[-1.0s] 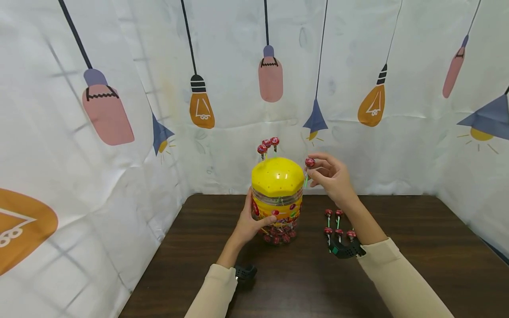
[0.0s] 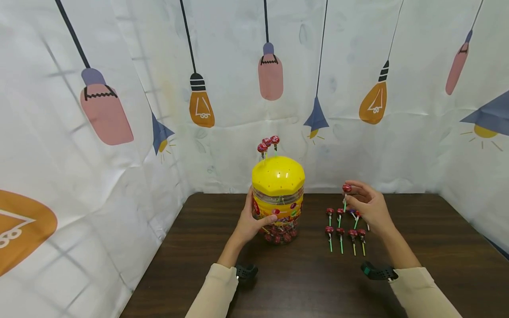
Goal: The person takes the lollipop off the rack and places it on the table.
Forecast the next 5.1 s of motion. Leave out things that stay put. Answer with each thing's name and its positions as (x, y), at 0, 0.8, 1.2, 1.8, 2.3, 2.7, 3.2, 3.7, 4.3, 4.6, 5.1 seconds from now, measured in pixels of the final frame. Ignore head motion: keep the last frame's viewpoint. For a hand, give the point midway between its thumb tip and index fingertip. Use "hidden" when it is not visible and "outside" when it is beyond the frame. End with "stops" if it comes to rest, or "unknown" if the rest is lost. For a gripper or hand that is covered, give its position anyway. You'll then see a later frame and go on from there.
red lollipop with green stick: (346, 193) (369, 205) (370, 219) (371, 231) (371, 236) stops
red lollipop with green stick: (275, 144) (275, 144) (275, 144) (275, 144) (275, 144) (275, 144) (275, 144) (275, 144) (274, 143) (275, 138) (284, 137)
right hand: (340, 190) (362, 203) (365, 216) (364, 230) (364, 235) (364, 231) (329, 185) (278, 144) (266, 141) (266, 135) (274, 135)

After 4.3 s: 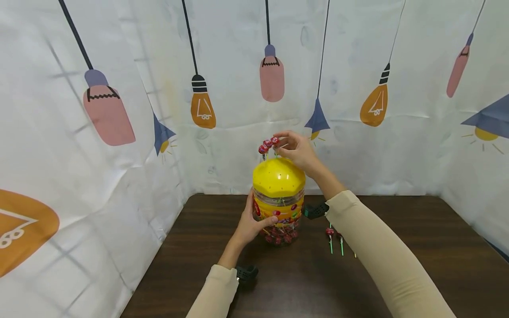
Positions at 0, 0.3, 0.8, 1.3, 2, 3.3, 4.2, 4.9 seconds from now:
red lollipop with green stick: (275, 144) (276, 140) (284, 139) (303, 155) (340, 195) (379, 211) (378, 219) (377, 222)
right hand: (267, 142) (267, 136) (275, 136) (294, 152) (333, 193) (372, 209) (371, 217) (370, 220)

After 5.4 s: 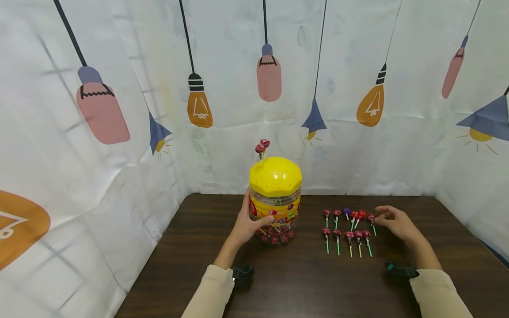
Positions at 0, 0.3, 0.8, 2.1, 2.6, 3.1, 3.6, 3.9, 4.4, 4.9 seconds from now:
red lollipop with yellow stick: (266, 147) (266, 147) (266, 147) (264, 145) (264, 143) (277, 140) (307, 161) (323, 177) (350, 204) (368, 220)
right hand: (370, 215) (365, 199) (309, 187) (255, 145) (256, 141) (268, 136) (299, 157) (314, 174) (342, 199) (361, 217)

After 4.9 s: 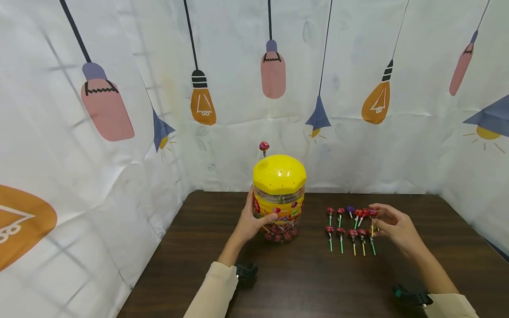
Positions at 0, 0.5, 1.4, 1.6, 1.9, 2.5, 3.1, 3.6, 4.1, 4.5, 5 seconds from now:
red lollipop with yellow stick: (373, 218) (379, 225) (379, 236) stops
red lollipop with yellow stick: (264, 150) (264, 150) (264, 150) (264, 150) (264, 150) (264, 150) (264, 150) (264, 150) (264, 149) (265, 146) (276, 144)
right hand: (365, 215) (373, 224) (372, 234) (372, 236) (371, 237) (368, 219) (309, 176) (268, 148) (255, 147) (255, 143) (265, 140)

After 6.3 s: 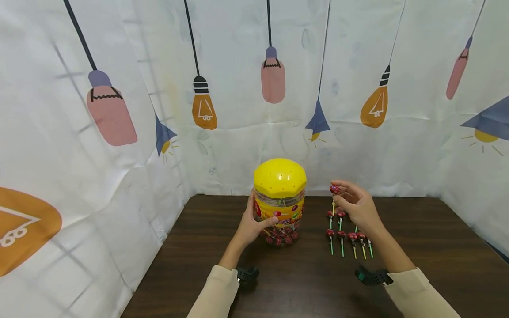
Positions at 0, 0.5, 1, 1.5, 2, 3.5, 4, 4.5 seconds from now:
red lollipop with yellow stick: (334, 194) (357, 204) (377, 205) (381, 211) (385, 222) (387, 239) stops
right hand: (327, 190) (351, 200) (370, 202) (373, 210) (378, 219) (380, 237) (380, 236) (386, 229)

